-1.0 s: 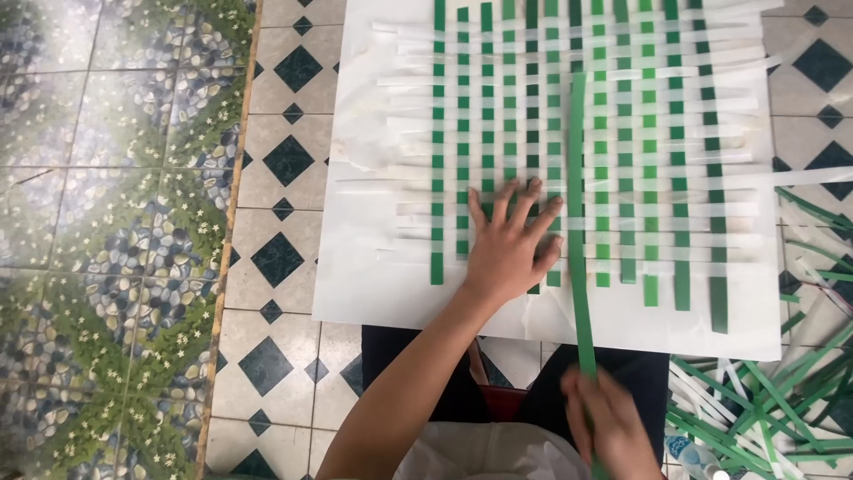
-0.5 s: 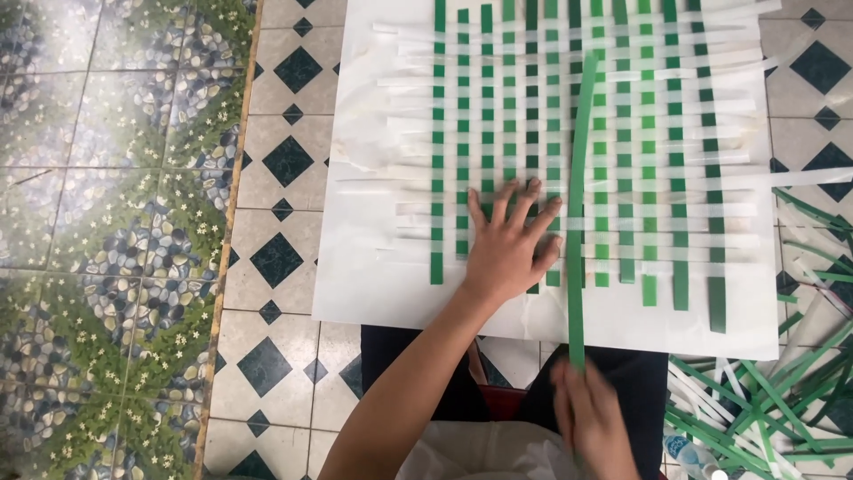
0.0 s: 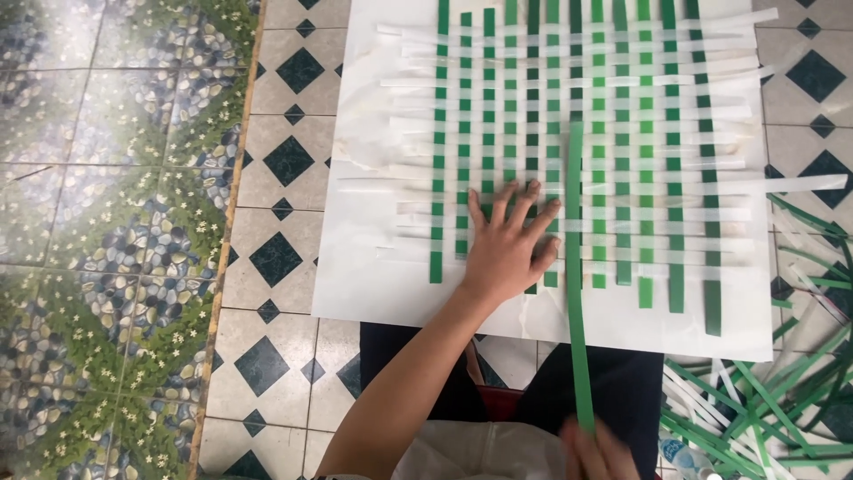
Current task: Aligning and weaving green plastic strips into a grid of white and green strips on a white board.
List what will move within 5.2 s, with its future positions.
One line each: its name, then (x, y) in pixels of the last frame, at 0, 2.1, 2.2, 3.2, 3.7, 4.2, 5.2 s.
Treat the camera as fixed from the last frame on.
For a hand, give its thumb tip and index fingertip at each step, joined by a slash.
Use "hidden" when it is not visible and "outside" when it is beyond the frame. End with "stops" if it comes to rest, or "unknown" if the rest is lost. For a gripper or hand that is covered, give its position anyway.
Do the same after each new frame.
long green plastic strip: (576, 309) (567, 313) (568, 294) (582, 206) (561, 322) (571, 272) hidden
right hand: (566, 438)/(568, 415) (558, 438)/(548, 435) (558, 414)/(545, 419) (562, 314)/(538, 320) (547, 457)/(534, 452) (553, 397)/(530, 405) unknown

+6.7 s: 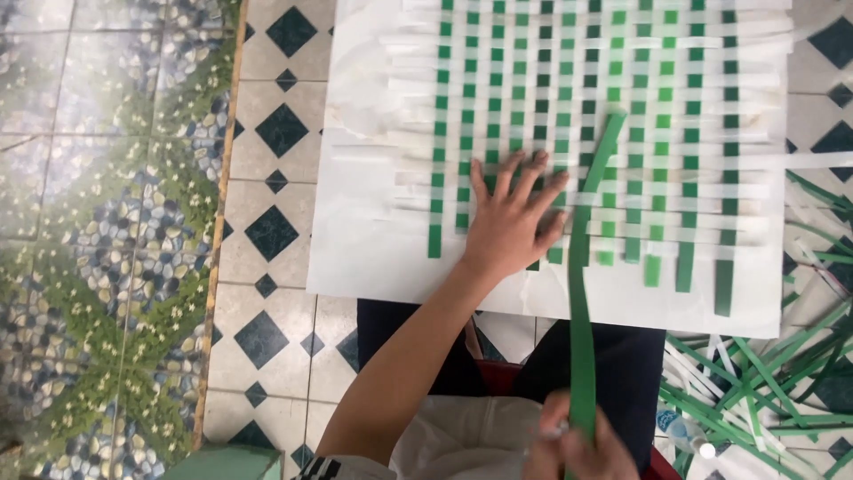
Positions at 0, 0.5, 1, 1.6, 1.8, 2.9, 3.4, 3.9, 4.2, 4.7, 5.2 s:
long green plastic strip: (577, 291) (585, 213) (575, 269) (589, 269) (585, 247) (588, 245) (587, 211) (590, 297) (588, 224) (576, 274) (573, 276)
right hand: (571, 408)/(554, 406) (553, 332)/(534, 330) (566, 384)/(538, 378) (615, 417)/(581, 402) (597, 375)/(568, 366) (613, 393)/(586, 390) (577, 334)/(551, 332) (602, 407)/(571, 394) (577, 336)/(548, 332) (555, 378)/(528, 374) unknown

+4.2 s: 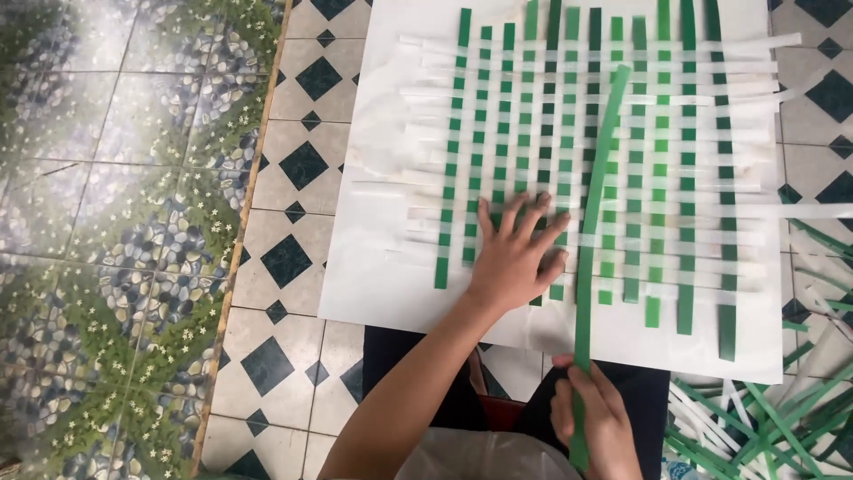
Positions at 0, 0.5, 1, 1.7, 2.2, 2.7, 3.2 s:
long green plastic strip: (585, 260) (573, 308) (574, 311) (574, 314) (580, 288) (575, 292) (573, 289)
right hand: (575, 369)/(547, 364) (553, 411)/(527, 406) unknown

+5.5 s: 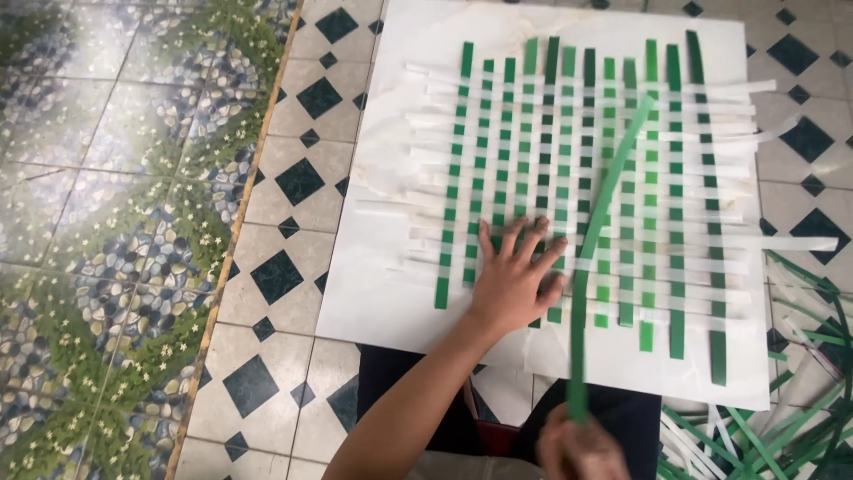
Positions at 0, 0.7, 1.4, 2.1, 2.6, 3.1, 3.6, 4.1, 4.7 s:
long green plastic strip: (580, 277) (580, 275) (577, 287) (588, 248) (581, 282) (578, 311) (575, 312) (577, 333) (575, 359)
right hand: (565, 419)/(547, 440) (548, 429)/(550, 438) (542, 422)/(538, 452) (548, 390)/(546, 423) (557, 380)/(554, 414) (560, 375)/(561, 416) (563, 367)/(558, 395) (572, 360)/(564, 386) (566, 362)/(561, 402)

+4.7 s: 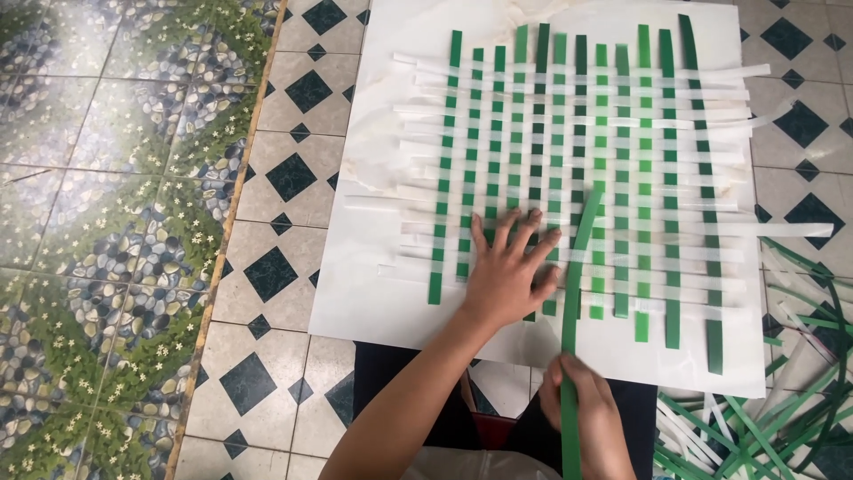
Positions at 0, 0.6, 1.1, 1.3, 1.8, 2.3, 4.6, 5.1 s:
long green plastic strip: (568, 352) (573, 343) (570, 314) (571, 287) (587, 210) (585, 200) hidden (576, 311)
right hand: (559, 355)/(555, 395) (567, 337)/(557, 365) (555, 385)/(556, 418) (550, 372)/(540, 422) (562, 365)/(558, 401) (578, 387)/(577, 428) unknown

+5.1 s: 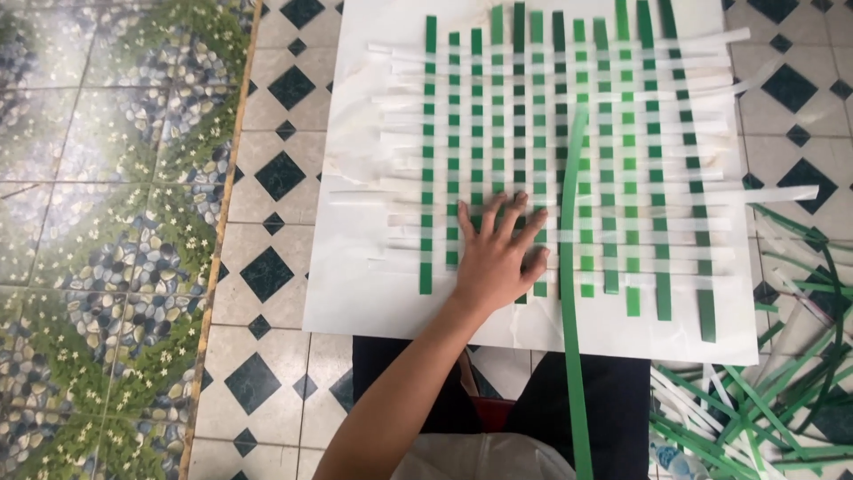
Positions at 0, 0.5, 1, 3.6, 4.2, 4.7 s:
long green plastic strip: (566, 291) (566, 247) (564, 200) (577, 305) (564, 195) hidden

